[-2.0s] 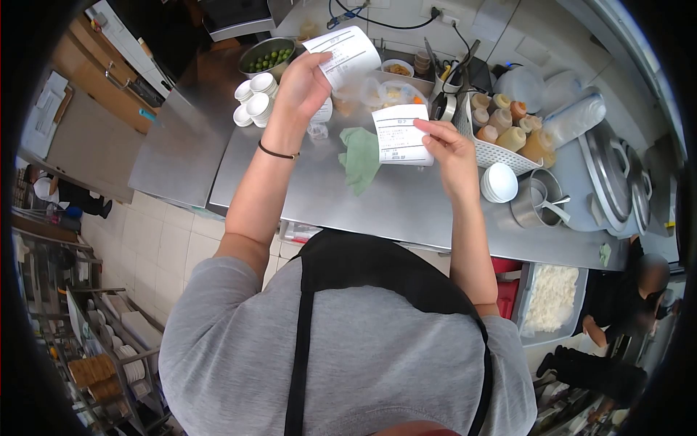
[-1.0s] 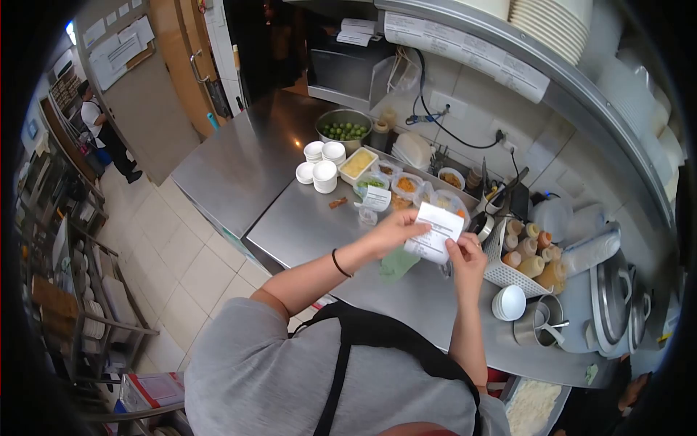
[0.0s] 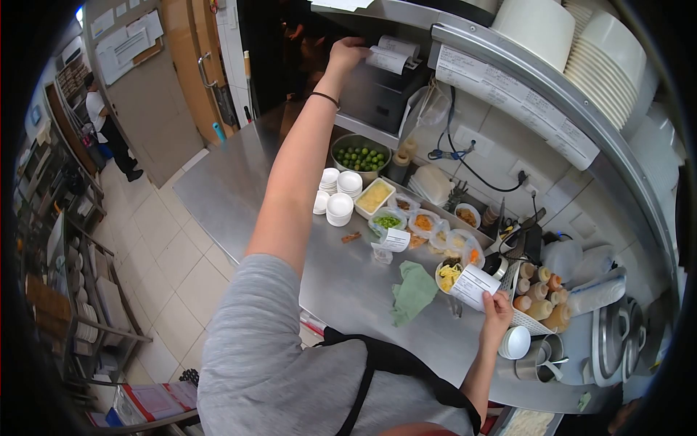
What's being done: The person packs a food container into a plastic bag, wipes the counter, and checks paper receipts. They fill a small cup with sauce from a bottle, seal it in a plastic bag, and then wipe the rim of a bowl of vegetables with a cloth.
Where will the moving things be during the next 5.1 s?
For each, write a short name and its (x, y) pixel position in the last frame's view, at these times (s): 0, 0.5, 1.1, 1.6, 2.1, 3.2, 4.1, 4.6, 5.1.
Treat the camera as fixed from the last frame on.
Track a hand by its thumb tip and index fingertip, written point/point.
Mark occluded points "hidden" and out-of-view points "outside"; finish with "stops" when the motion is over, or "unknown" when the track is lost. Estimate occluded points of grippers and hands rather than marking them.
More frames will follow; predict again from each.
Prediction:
white paper receipt: (476, 287) (472, 287) (495, 279) (495, 290) (496, 293) (424, 258) outside hidden hidden
white paper receipt: hidden hidden (469, 279) (472, 275) (474, 278) (399, 258) (510, 433) hidden hidden
left hand: (368, 48)/(363, 38) (367, 49)/(365, 41) (441, 194)/(444, 184) (477, 278)/(482, 249) (473, 272)/(478, 240) (410, 251)/(421, 232) (521, 431)/(541, 412) unknown
right hand: (485, 292)/(485, 294) (483, 293)/(483, 296) (503, 284)/(501, 281) (506, 292)/(506, 285) (503, 296)/(508, 284) (433, 261)/(440, 258) outside unknown

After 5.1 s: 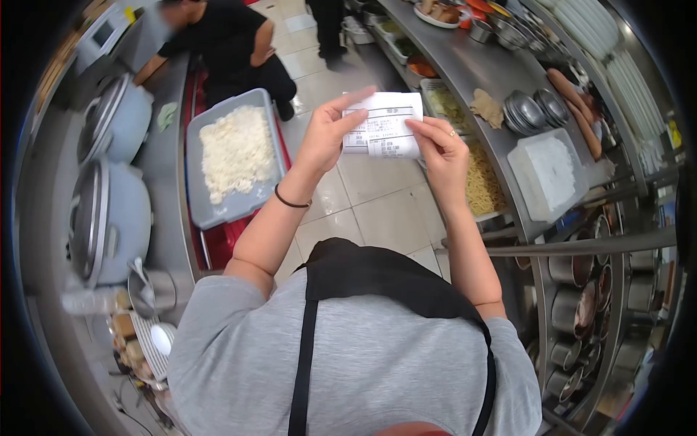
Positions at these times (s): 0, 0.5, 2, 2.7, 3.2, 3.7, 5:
white paper receipt: (394, 124) (543, 98) hidden hidden hidden hidden hidden
white paper receipt: (355, 126) (500, 79) (558, 67) (589, 138) (520, 407) outside hidden
left hand: (368, 110)/(374, 89) (493, 62)/(503, 54) (554, 58)/(563, 59) (590, 130)/(598, 137) (525, 406)/(531, 412) outside (503, 413)/(503, 409)
right hand: (420, 131)/(413, 122) (543, 118)/(549, 104) unknown

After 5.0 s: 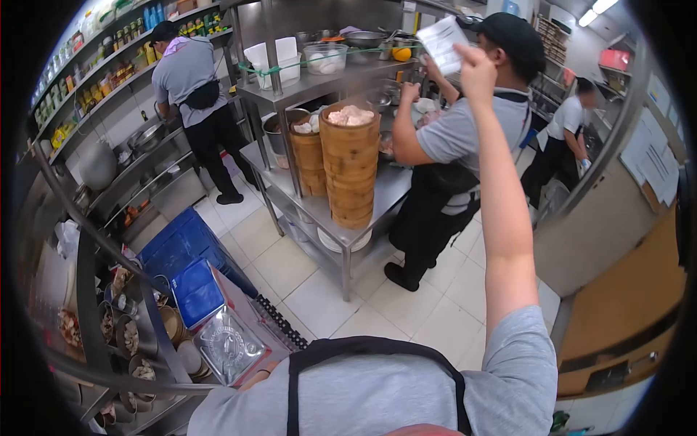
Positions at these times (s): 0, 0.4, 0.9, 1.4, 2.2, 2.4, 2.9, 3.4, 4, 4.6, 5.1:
white paper receipt: (444, 45) (409, 14) (412, 5) hidden hidden hidden hidden hidden hidden hidden hidden
left hand: (286, 362)/(283, 361) (303, 321)/(302, 324) (334, 359)/(336, 364) (334, 348)/(324, 351) outside unknown
right hand: (462, 54)/(456, 42) (413, 23)/(413, 14) (415, 7)/(414, 2) outside unknown

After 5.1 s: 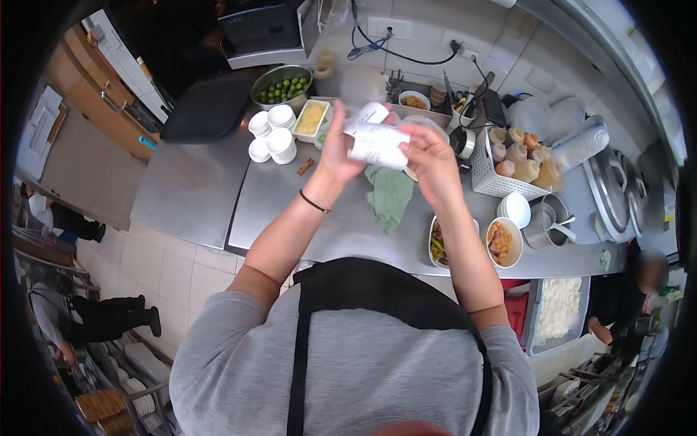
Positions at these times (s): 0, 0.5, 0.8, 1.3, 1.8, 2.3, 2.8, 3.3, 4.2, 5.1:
white paper receipt: (378, 145) (510, 23) (529, 13) hidden hidden hidden (532, 7) stops
long white paper receipt: (370, 114) (368, 143) (391, 149) (418, 128) (335, 123) (343, 142) (399, 123) (543, 55) (571, 41) (629, 96)
white paper receipt: hidden (369, 152) (383, 171) (398, 165) (410, 172) (397, 139) (400, 171) (498, 92) (532, 55) (613, 100)
left hand: (332, 101)/(381, 101) (368, 143)/(371, 132) (387, 169)/(389, 153) (379, 144)/(400, 134) (330, 99)/(340, 93) (351, 110)/(364, 106) (381, 114)/(388, 103) (330, 105)/(339, 93) (340, 127)/(348, 120) (346, 131)/(355, 126)
right hand: (406, 146)/(408, 121) (537, 35)/(533, 21) (554, 14)/(555, 5) (417, 156)/(422, 119) (424, 164)/(415, 153) (419, 140)/(416, 126) (404, 146)/(404, 146) (516, 84)/(518, 90) (554, 61)/(552, 58) (623, 106)/(622, 102)

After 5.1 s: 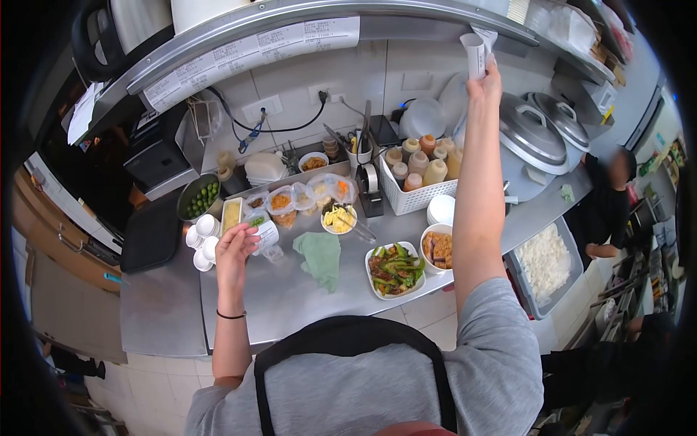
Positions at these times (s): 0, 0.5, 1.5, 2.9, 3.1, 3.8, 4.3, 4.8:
long white paper receipt: (486, 41) (474, 49) stops
white paper receipt: (474, 57) (308, 181) (143, 373) hidden hidden hidden hidden hidden
left hand: (240, 229)/(247, 222) (257, 219)/(258, 201) (140, 381)/(132, 369) outside outside outside outside outside
right hand: (486, 55)/(484, 52) (317, 172)/(317, 152) (132, 356)/(124, 348) unknown

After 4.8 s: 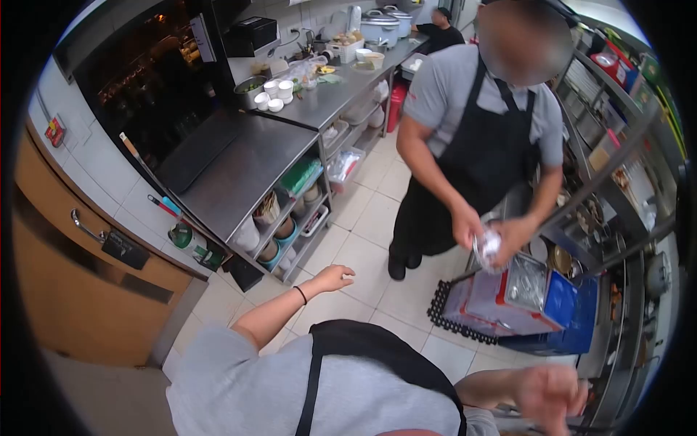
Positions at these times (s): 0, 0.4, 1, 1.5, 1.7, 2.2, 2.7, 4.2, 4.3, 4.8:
white paper food container: (370, 59) (370, 59) (370, 59) (370, 59) (370, 59) (372, 57) (383, 54) (316, 98) stops
left hand: (352, 281)/(353, 273) (355, 209)/(356, 205) (361, 127)/(364, 125) (359, 91)/(359, 91) (352, 86)/(352, 88) (364, 66)/(364, 71) (359, 65)/(358, 69) (310, 64)/(309, 66) (311, 64)/(309, 67) (318, 74)/(315, 81)
right hand: (549, 398)/(570, 379) (361, 208)/(356, 204) (399, 104)/(398, 103) (401, 67)/(399, 69) (386, 57)/(386, 58) (379, 56)/(384, 59) (388, 48)/(389, 50) outside outside (329, 48)/(327, 49)

